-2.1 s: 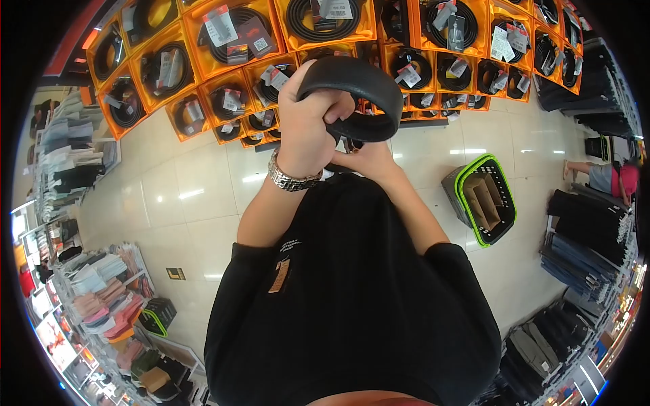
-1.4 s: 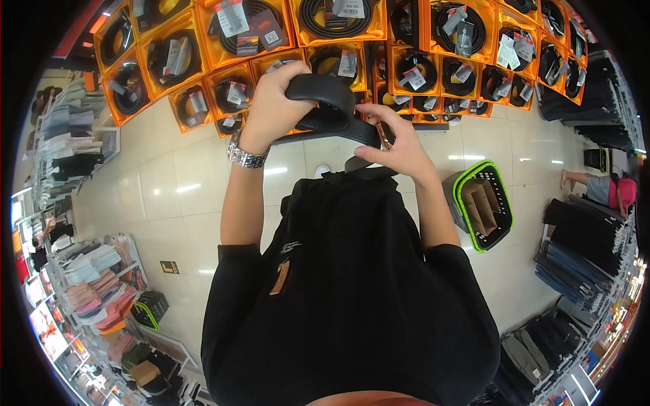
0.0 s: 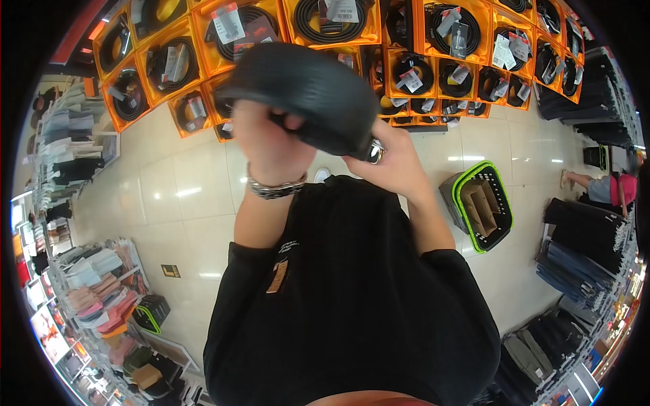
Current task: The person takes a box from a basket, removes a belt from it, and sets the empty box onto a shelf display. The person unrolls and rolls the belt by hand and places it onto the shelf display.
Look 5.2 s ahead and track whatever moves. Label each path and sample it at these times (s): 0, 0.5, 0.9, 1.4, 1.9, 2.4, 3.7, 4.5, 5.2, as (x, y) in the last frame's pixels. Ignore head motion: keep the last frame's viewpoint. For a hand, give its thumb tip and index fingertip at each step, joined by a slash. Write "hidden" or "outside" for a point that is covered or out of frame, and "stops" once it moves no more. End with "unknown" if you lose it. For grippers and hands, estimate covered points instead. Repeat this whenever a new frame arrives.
black leather belt with gold buckle: (303, 96) (286, 85) (360, 140) (354, 109) (299, 87) (331, 130) (357, 111) (345, 96) (357, 116)
left hand: (246, 85)/(278, 73) (251, 76)/(261, 56) (361, 134)/(354, 125) (340, 107)/(338, 76) (278, 77)/(282, 82) (333, 131)/(333, 111) (336, 98)/(338, 73) (335, 90)/(334, 84) (349, 108)/(342, 78)
right hand: (348, 160)/(352, 135) (390, 170)/(394, 156) (371, 168)/(377, 128) (372, 131)/(373, 116) (348, 153)/(354, 126) (346, 157)/(354, 136) (365, 127)/(364, 121) (343, 148)/(356, 121) (365, 136)/(369, 123)

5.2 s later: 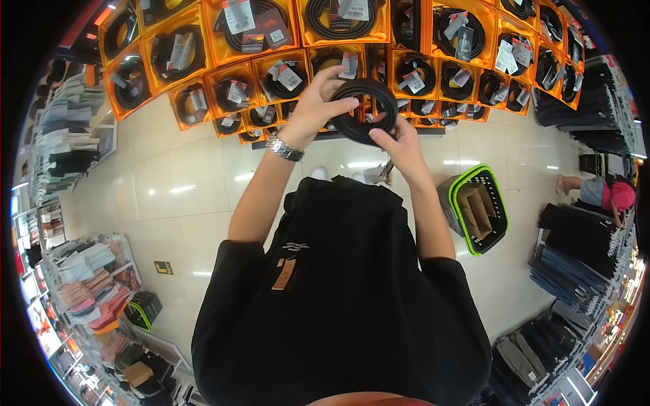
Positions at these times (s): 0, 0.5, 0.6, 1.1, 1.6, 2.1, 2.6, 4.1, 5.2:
black leather belt with gold buckle: (364, 112) (369, 91) (371, 88) (387, 137) (393, 161) (432, 164) (479, 183) (439, 137) (422, 59)
left hand: (357, 103)/(350, 74) (364, 94)/(362, 88) (370, 92)/(367, 84) (387, 142)/(388, 130) (385, 165)/(393, 158) (386, 163)/(389, 143) (389, 159)/(394, 151) (443, 137)/(451, 105) (406, 49)/(408, 46)
right hand: (371, 132)/(375, 119) (390, 132)/(391, 124) (377, 151)/(370, 150) (417, 141)/(395, 122) (398, 157)/(411, 143) (430, 173)/(443, 150) (482, 194)/(499, 179) (445, 139)/(456, 123) (401, 126)/(385, 92)

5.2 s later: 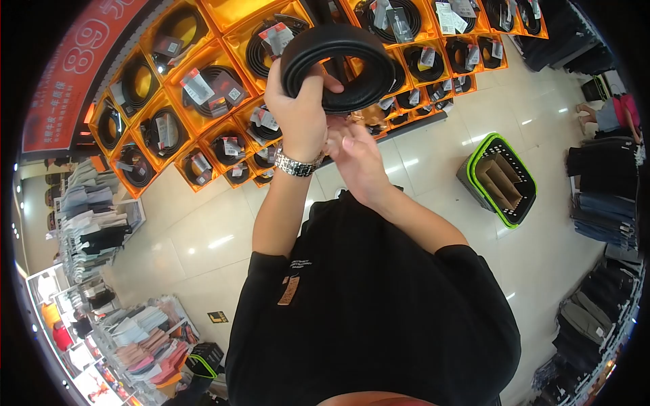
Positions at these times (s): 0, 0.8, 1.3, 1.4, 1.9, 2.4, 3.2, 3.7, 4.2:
black leather belt with gold buckle: (338, 69) (381, 88) (389, 90) (388, 90) (348, 83) (303, 52) outside outside outside
left hand: (316, 69)/(316, 65) (376, 105)/(347, 85) (369, 85)/(393, 49) (365, 85)/(387, 47) (317, 78)/(328, 32) (270, 43)/outside outside outside outside
right hand: (344, 139)/(327, 111) (396, 83)/(417, 47) (388, 95)/(393, 45) (385, 93)/(395, 44) (441, 96)/(423, 45) (392, 21)/(360, 15) outside outside outside

